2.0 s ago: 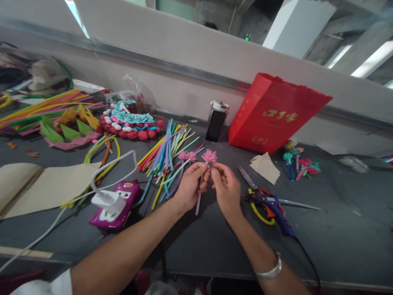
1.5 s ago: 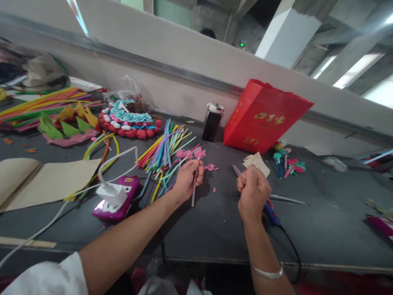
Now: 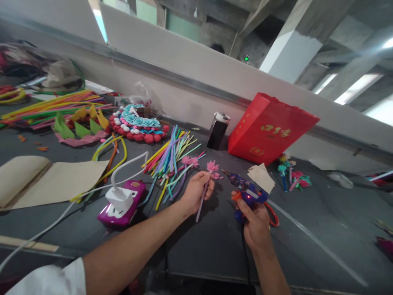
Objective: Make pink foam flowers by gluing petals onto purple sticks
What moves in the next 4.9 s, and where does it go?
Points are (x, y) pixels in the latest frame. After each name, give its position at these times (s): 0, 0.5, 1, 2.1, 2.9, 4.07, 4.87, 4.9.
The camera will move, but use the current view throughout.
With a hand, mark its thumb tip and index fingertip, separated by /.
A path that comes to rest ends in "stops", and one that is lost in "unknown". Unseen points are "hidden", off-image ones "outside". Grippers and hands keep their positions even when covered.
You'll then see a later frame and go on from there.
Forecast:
blue hot glue gun: (247, 192) (240, 194) (241, 195) (240, 193) (264, 209) (273, 215) stops
right hand: (239, 200)/(239, 192) (232, 200)/(230, 195) (232, 200)/(232, 194) (232, 199)/(233, 193) (254, 207)/(251, 208) (217, 169)/(219, 164) (225, 177)/(221, 176) (225, 178)/(222, 176)

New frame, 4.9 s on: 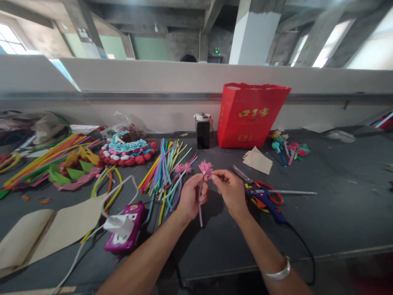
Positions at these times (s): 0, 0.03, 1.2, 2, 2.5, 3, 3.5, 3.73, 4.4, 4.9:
left hand: (204, 174)/(206, 180) (204, 175)/(206, 181) (205, 174)/(207, 180) (209, 176)/(210, 183) (210, 176)/(207, 184) (212, 178)/(209, 184) (215, 180)/(212, 186) (215, 181)/(213, 187) (215, 181)/(213, 187) (213, 179)/(210, 186)
right hand: (214, 176)/(211, 175) (214, 176)/(211, 175) (216, 176)/(215, 177) (216, 176)/(215, 176) (216, 176)/(215, 177) (217, 176)/(217, 177) (218, 176)/(217, 177) (218, 176)/(218, 177) (219, 175)/(218, 176) (220, 174)/(222, 169)

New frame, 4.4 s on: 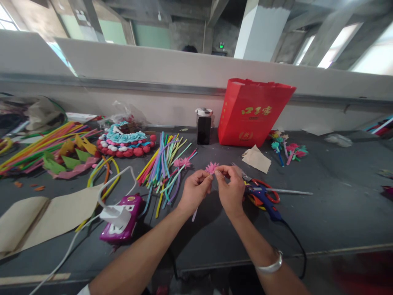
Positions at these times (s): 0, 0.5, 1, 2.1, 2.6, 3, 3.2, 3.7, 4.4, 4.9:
pink foam flower on purple stick: (206, 180) (205, 179) (195, 177) (196, 178) (199, 180) (201, 181) (201, 181) (200, 182) (200, 182) (219, 215)
left hand: (214, 176)/(211, 183) (212, 174)/(209, 181) (198, 165)/(200, 172) (198, 167)/(200, 173) (201, 169)/(203, 175) (204, 170)/(206, 176) (205, 170)/(207, 176) (206, 171)/(207, 177) (206, 170)/(207, 177) (228, 197)/(230, 205)
right hand: (219, 171)/(217, 172) (220, 170)/(222, 165) (209, 157)/(214, 163) (204, 171)/(202, 171) (211, 169)/(208, 169) (211, 169)/(208, 169) (211, 169)/(209, 169) (212, 168)/(210, 170) (214, 167)/(211, 166) (255, 231)/(245, 226)

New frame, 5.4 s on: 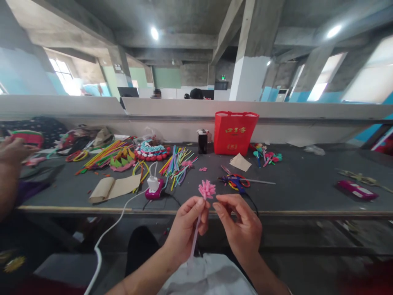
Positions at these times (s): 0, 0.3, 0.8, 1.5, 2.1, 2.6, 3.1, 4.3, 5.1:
pink foam flower on purple stick: (201, 211) (212, 225) (202, 210) (204, 204) (200, 200) (187, 184) (196, 192) (188, 191) (188, 191)
left hand: (204, 200)/(207, 209) (216, 215)/(221, 226) (204, 204)/(206, 209) (205, 202)/(205, 201) (201, 194)/(201, 194) (185, 180)/(184, 180) (196, 188)/(193, 192) (188, 185)/(189, 186) (178, 210)/(180, 198)
right hand: (218, 206)/(217, 202) (230, 216)/(228, 216) (227, 207)/(231, 196) (206, 217)/(205, 221) (207, 222)/(205, 228) (221, 223)/(224, 236) (212, 209)/(207, 209) (206, 242)/(208, 251) (217, 225)/(214, 217)

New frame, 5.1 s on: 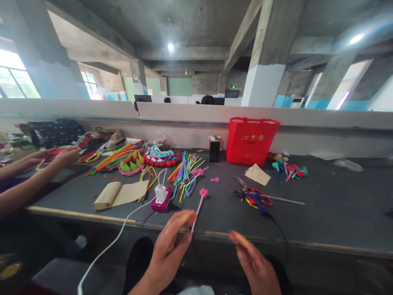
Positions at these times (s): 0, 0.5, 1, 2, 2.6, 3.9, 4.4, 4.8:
pink foam flower on purple stick: (200, 204) (200, 204) (200, 204) (200, 204) (197, 196) (193, 194) (195, 195) (197, 194)
left hand: (191, 232)/(194, 215) (260, 239)/(249, 196) (242, 213)/(244, 180) (204, 215)/(204, 206) (193, 202)/(194, 205) stops
right hand: (237, 253)/(232, 241) (235, 239)/(243, 214) (215, 218)/(225, 195) (223, 226)/(231, 211) (230, 207)/(229, 208) (236, 212)/(230, 212) (229, 213)/(226, 213) (211, 198)/(212, 192)

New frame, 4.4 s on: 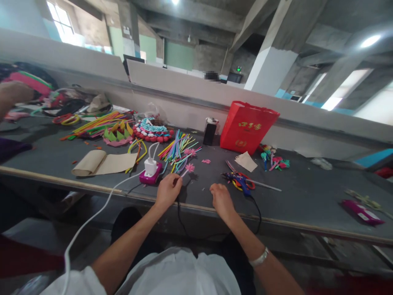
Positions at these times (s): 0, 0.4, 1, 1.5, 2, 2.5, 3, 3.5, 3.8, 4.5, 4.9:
blue hot glue gun: (241, 181) (241, 181) (241, 181) (241, 181) (241, 181) (241, 181) (241, 181) (241, 181) (240, 180) (245, 173) (246, 174)
right hand: (215, 193)/(211, 193) (199, 178)/(201, 173) (191, 184)/(191, 179) (200, 190)/(198, 181) (201, 197)/(207, 186) (200, 191)/(206, 181) (199, 184)/(209, 177) (207, 189)/(211, 183) (241, 190)/(244, 183) (238, 179)/(244, 175) (215, 187)/(213, 183)

